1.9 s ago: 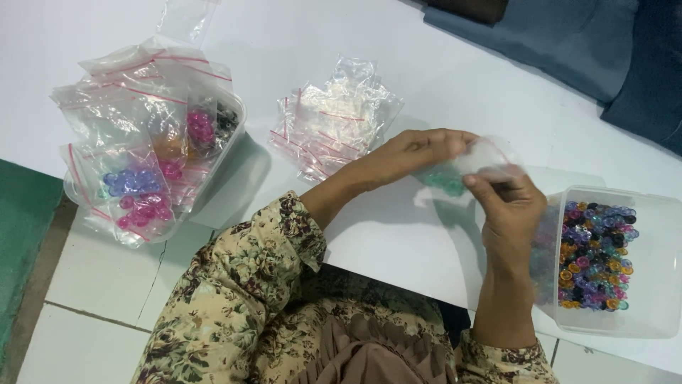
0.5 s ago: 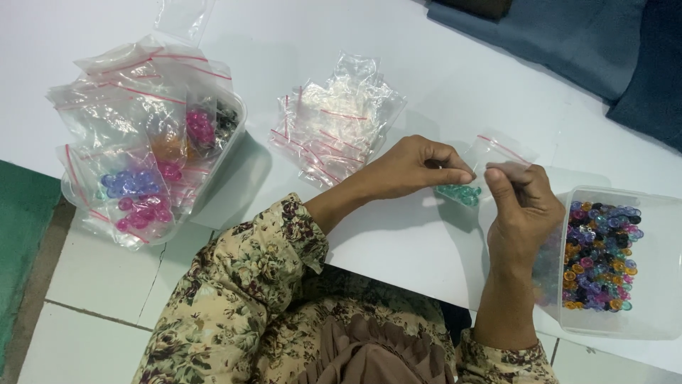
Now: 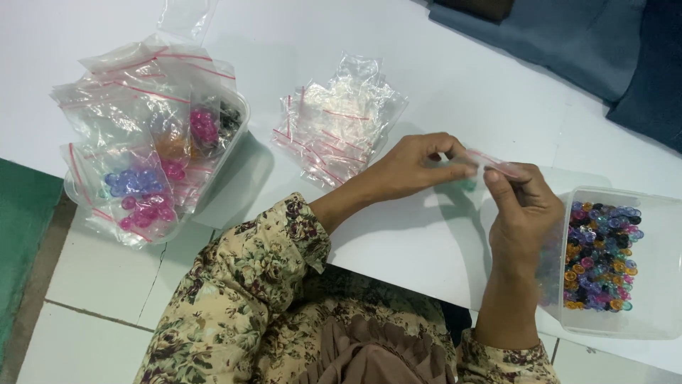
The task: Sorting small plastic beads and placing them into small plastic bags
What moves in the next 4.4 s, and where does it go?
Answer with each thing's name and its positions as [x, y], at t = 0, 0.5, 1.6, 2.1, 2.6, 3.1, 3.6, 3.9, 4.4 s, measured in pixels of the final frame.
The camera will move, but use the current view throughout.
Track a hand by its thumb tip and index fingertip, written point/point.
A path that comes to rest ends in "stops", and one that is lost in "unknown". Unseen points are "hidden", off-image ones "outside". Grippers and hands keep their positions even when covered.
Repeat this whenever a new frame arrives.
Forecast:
zip bag of green beads: [482, 171] [477, 170] [466, 176] [436, 171] [192, 194] [107, 194] stops
left hand: [472, 169]/[471, 171] [469, 163]/[467, 165] [468, 171]/[465, 172] [408, 166]/[419, 142] [26, 288]/[3, 288] [61, 226]/[41, 210] [234, 211]/[237, 208] [524, 274]/[539, 271] [562, 230]/[593, 222]
right hand: [492, 173]/[499, 168] [492, 170]/[496, 174] [475, 172]/[482, 172] [470, 171]/[472, 173] [179, 179]/[191, 186] [83, 168]/[77, 123] [367, 264]/[360, 242] [552, 322]/[543, 300] [648, 298]/[640, 256]

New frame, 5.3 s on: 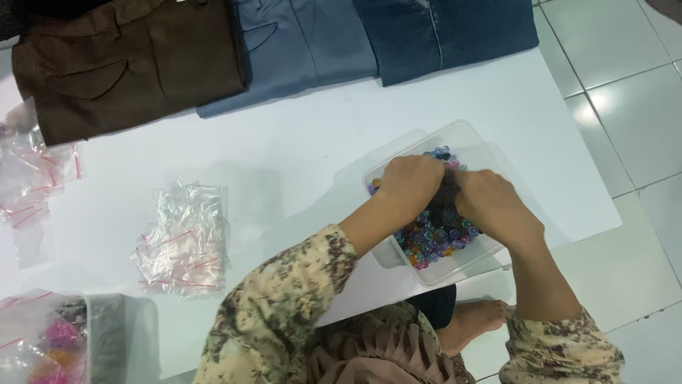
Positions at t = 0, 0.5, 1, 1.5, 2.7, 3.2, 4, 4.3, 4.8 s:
pink bead: hidden hidden hidden hidden hidden hidden [350, 236] [305, 231] [308, 217]
pink bead: hidden hidden hidden hidden hidden hidden [309, 228] [292, 229] [291, 231]
left hand: [425, 172]/[422, 185] [396, 195]/[395, 204] [394, 189]/[396, 196] [394, 192]/[397, 200] [335, 212]/[336, 201] [387, 184]/[399, 208] [301, 238]/[297, 227] [286, 239]/[281, 229] [386, 205]/[386, 209]
right hand: [463, 197]/[456, 192] [448, 209]/[436, 200] [426, 207]/[423, 207] [441, 223]/[439, 210] [379, 219]/[378, 210] [430, 231]/[426, 229] [341, 248]/[338, 235] [303, 239]/[296, 228] [416, 212]/[407, 199]

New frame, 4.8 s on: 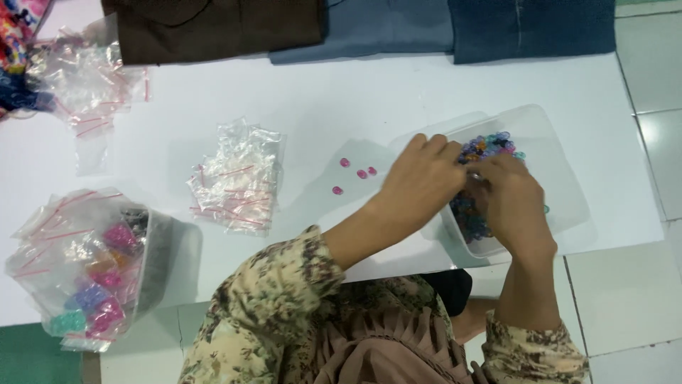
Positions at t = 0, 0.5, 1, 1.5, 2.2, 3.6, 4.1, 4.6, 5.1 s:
pink bead: hidden hidden [439, 181] [367, 190] [354, 193] stops
left hand: [449, 172]/[451, 174] [445, 179]/[452, 182] [373, 184]/[369, 174] [346, 181]/[344, 172] [466, 170]/[471, 182] [387, 187]/[391, 173] [471, 157]/[466, 168] [475, 151]/[471, 157] [472, 154]/[477, 169]
right hand: [476, 184]/[468, 171] [463, 190]/[467, 177] [434, 185]/[437, 172] [361, 195]/[356, 182] [499, 184]/[493, 169] [426, 204]/[421, 195] [476, 197]/[479, 194] [472, 196]/[480, 193] [507, 195]/[506, 187]

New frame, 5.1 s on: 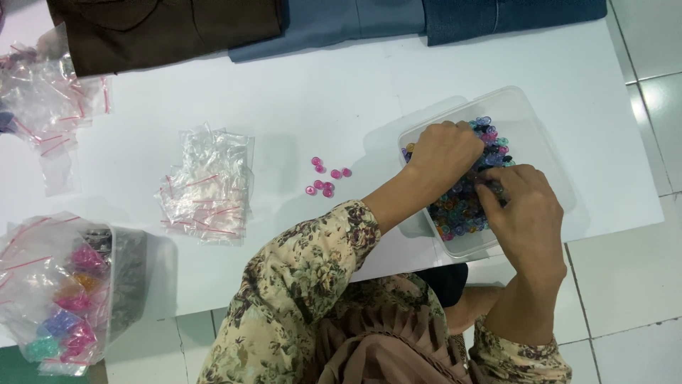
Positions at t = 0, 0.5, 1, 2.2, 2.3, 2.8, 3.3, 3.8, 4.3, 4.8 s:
clear zip bag with red seal: hidden hidden hidden [191, 210] [185, 216] [263, 243] [280, 254] [279, 273] [279, 260] [274, 254]
pink bead: hidden [415, 184] [313, 212] hidden hidden [302, 226] [302, 226] [302, 226] [302, 226] [307, 229]
pink bead: hidden [451, 192] [333, 211] hidden hidden hidden [282, 225] [282, 225] [282, 225] hidden
left hand: [451, 142]/[457, 159] [415, 192]/[417, 181] [317, 215]/[313, 208] [184, 258]/[180, 250] [176, 257]/[149, 240] [242, 260]/[239, 260] [275, 253]/[259, 260] [290, 306]/[280, 244] [291, 280]/[281, 238] [285, 275]/[269, 235]
right hand: [484, 187]/[484, 178] [451, 200]/[453, 183] [332, 215]/[331, 206] [195, 187]/[200, 182] [190, 196]/[194, 192] [271, 251]/[262, 241] [274, 267]/[268, 258] [294, 282]/[289, 285] [321, 233]/[315, 226] [309, 230]/[309, 220]

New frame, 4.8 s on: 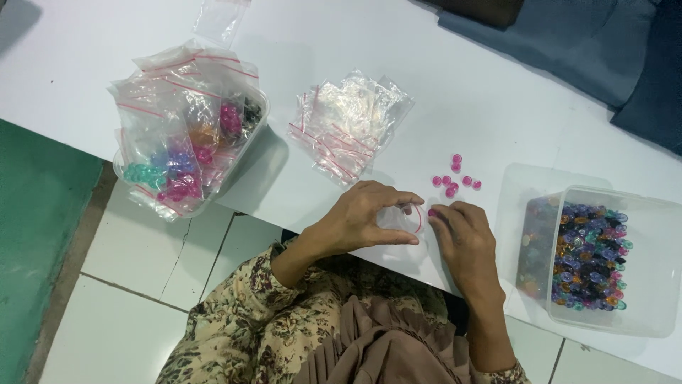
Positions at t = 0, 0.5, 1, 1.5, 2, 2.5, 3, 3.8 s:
pink bead: [433, 213] [445, 223] hidden hidden hidden hidden hidden hidden
right hand: [432, 215]/[437, 206] [446, 226]/[446, 217] [439, 231]/[442, 213] [443, 204]/[443, 199] [439, 225]/[434, 219] [435, 221]/[432, 213] [432, 194]/[431, 186] [424, 237]/[423, 219]

